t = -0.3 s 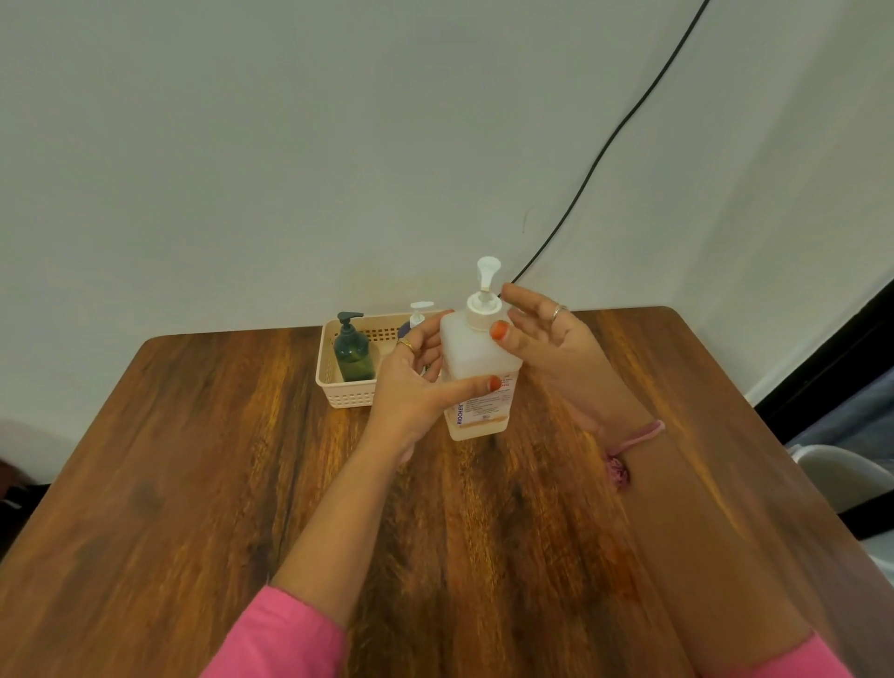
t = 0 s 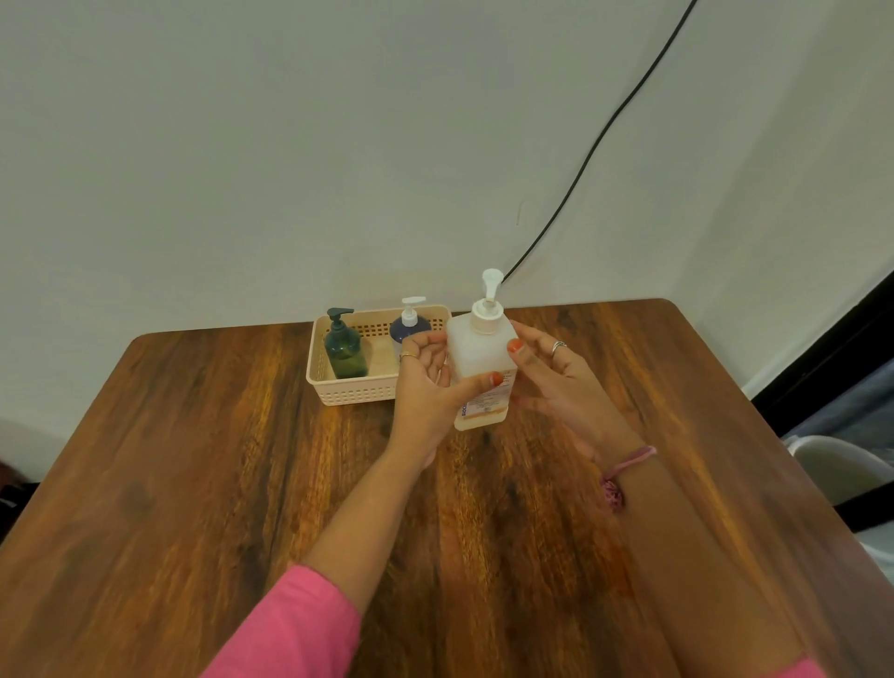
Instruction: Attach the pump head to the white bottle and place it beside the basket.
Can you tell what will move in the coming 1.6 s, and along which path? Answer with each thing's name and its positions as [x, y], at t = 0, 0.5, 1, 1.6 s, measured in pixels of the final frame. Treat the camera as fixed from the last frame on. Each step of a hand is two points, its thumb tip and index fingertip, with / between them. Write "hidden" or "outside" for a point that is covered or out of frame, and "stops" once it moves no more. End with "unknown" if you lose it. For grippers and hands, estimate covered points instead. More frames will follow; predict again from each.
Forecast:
white pump bottle: [482, 363] [503, 341] [504, 328] [503, 336]
left hand: [498, 381]/[448, 338] [503, 349]/[480, 319] [496, 327]/[484, 315] [490, 337]/[483, 322]
right hand: [513, 347]/[505, 322] [528, 328]/[523, 310] [520, 318]/[515, 303] [518, 330]/[516, 316]

